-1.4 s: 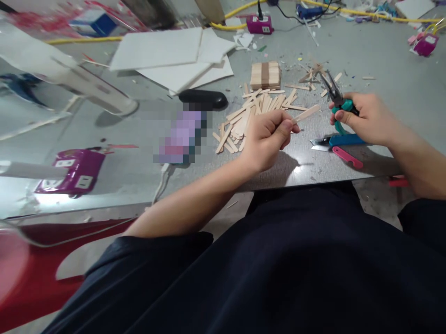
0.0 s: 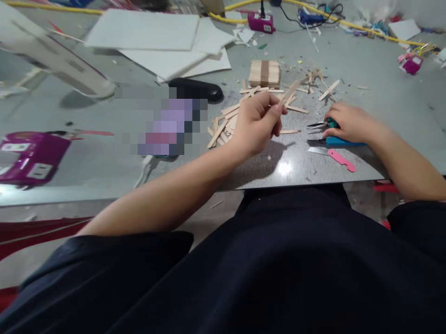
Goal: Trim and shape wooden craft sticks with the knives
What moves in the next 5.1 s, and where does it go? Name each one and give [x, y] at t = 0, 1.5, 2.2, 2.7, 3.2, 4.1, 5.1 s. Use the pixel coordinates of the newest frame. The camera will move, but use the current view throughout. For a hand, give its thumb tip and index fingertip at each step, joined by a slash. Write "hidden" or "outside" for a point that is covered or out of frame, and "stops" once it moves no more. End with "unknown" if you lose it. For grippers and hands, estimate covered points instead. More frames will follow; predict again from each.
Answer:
wooden craft stick with a slot: [288, 96] [292, 106] [294, 117] [292, 122] [294, 121] [294, 115] [296, 115]
narrow wooden craft stick: [289, 132] [299, 113] [299, 128] [298, 128] [298, 129] [297, 126] [304, 122]
left hand: [283, 106]/[280, 115] [290, 122]/[291, 107] [292, 133]/[293, 118] [291, 136]/[294, 121] [291, 135]/[296, 124] [293, 134]/[296, 123] [299, 123]/[295, 116]
right hand: [322, 132]/[323, 123] [293, 113]/[299, 121] [295, 124]/[308, 137] [287, 127]/[312, 136] [295, 129]/[314, 138] [297, 124]/[311, 139] [297, 128]/[310, 130]

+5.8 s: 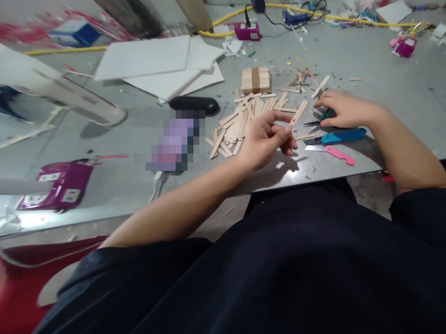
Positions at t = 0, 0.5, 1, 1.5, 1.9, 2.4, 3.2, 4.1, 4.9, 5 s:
wooden craft stick with a slot: [295, 118] [259, 114] [279, 103] [293, 142] [299, 170] [295, 178] [294, 177] [289, 173] stops
blue utility knife: [337, 137] [337, 137] [329, 140] [342, 125] [331, 186] [327, 185] [325, 185] [319, 176] stops
left hand: [298, 126]/[290, 124] [290, 130]/[264, 137] [286, 106]/[274, 128] [295, 158]/[295, 163] [290, 173]/[290, 181] [286, 180]/[282, 189] [289, 182]/[277, 192] [280, 178]/[280, 173] [290, 183]/[283, 175] [292, 183]/[282, 175]
right hand: [319, 123]/[311, 111] [326, 127]/[317, 117] [335, 151]/[339, 149] [339, 134]/[334, 129] [326, 191]/[322, 185] [322, 186]/[319, 173] [316, 189]/[315, 175] [309, 180]/[312, 174] stops

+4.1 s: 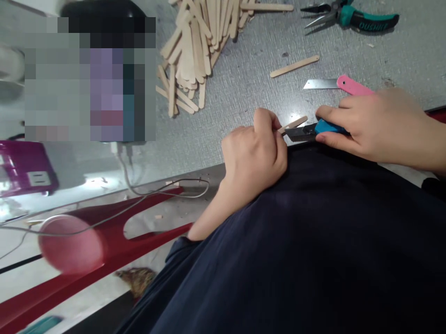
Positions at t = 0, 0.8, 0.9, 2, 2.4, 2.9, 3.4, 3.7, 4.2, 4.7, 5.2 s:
left hand: [275, 134]/[275, 128] [289, 140]/[279, 131] [292, 140]/[278, 130] [291, 139]/[278, 131] [280, 133]/[278, 132] [284, 131]/[279, 131] [280, 132]/[277, 134] [279, 135]/[277, 141] [277, 134]/[274, 142] stops
right hand: [314, 136]/[318, 127] [314, 135]/[316, 128] [315, 134]/[315, 129] [319, 133]/[310, 128] [319, 134]/[314, 127] [317, 135]/[312, 127] [317, 135]/[312, 125] [315, 137]/[315, 122] [313, 139]/[317, 117] [312, 138]/[314, 117] [311, 137]/[316, 113]

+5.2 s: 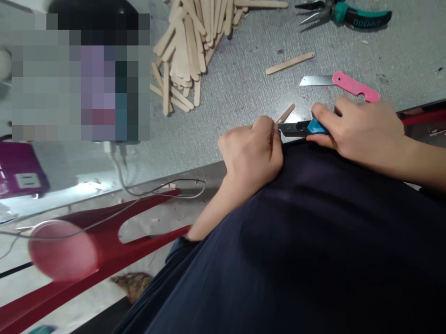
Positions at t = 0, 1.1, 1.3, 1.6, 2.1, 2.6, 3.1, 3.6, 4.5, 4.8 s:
wooden craft stick with a slot: [282, 119] [284, 123] [284, 124] [283, 125] [282, 125] [283, 126] [283, 127] stops
left hand: [273, 130]/[269, 139] [272, 135]/[269, 139] [272, 136]/[270, 140] [270, 137]/[269, 142] [271, 135]/[267, 143] [271, 136]/[268, 142] [271, 137]/[270, 144] [271, 138]/[270, 146] [272, 139]/[265, 153] [271, 139]/[266, 152]
right hand: [308, 134]/[313, 110] [307, 134]/[313, 111] [308, 136]/[313, 112] [309, 134]/[314, 113] [309, 135]/[313, 114] [306, 134]/[311, 116] [306, 135]/[309, 117] [306, 134]/[308, 120] [309, 139]/[308, 111] [307, 139]/[304, 110]

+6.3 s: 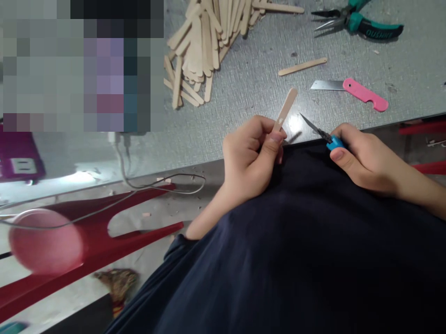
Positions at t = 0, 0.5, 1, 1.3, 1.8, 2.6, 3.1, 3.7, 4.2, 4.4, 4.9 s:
wooden craft stick with a slot: [282, 116] [290, 121] [288, 123] [287, 123] [286, 124] [293, 126] [289, 111] [285, 103] [268, 100] [261, 99] [267, 93]
blue utility knife: [337, 146] [330, 153] [328, 154] [326, 154] [326, 154] [326, 152] [325, 143] [323, 135] [309, 132] [307, 135] [307, 146]
left hand: [284, 130]/[280, 145] [288, 131]/[285, 148] [289, 131]/[289, 148] [281, 133]/[283, 148] [316, 132]/[303, 144] [280, 136]/[280, 143] [288, 128]/[284, 141] [258, 124]/[282, 130] unknown
right hand: [314, 157]/[332, 154] [311, 163]/[306, 149] [311, 162]/[310, 150] [310, 163]/[311, 152] [309, 163]/[311, 154] [313, 158]/[314, 152] [312, 150]/[319, 147] [306, 145]/[313, 140] [289, 143]/[297, 135] [287, 143]/[298, 139] [283, 151]/[304, 157]

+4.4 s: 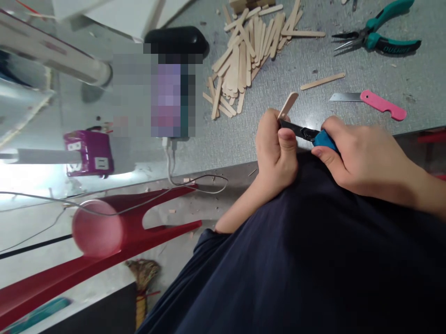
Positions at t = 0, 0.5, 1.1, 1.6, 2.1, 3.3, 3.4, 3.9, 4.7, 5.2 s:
wooden craft stick with a slot: [286, 109] [290, 104] [300, 108] [304, 117] [300, 109] [312, 127] [312, 126] [312, 126] [310, 123] [310, 122]
blue utility knife: [324, 141] [324, 151] [337, 165] [340, 170] [351, 157] [341, 130] [343, 127] [342, 126] [336, 127] [336, 129]
left hand: [283, 134]/[289, 132] [287, 134]/[289, 137] [289, 137]/[295, 140] [295, 126]/[299, 142] [295, 122]/[300, 141] [303, 127]/[296, 129] [303, 127]/[296, 128] [303, 129]/[296, 132] [298, 135]/[295, 138] [297, 132]/[295, 140]
right hand: [306, 149]/[315, 145] [302, 156]/[321, 161] [305, 170]/[317, 171] [310, 156]/[316, 168] [319, 156]/[336, 162] [314, 146]/[354, 132] [315, 146]/[357, 129] [315, 146]/[339, 142] [301, 137]/[352, 127] [313, 137]/[333, 134]

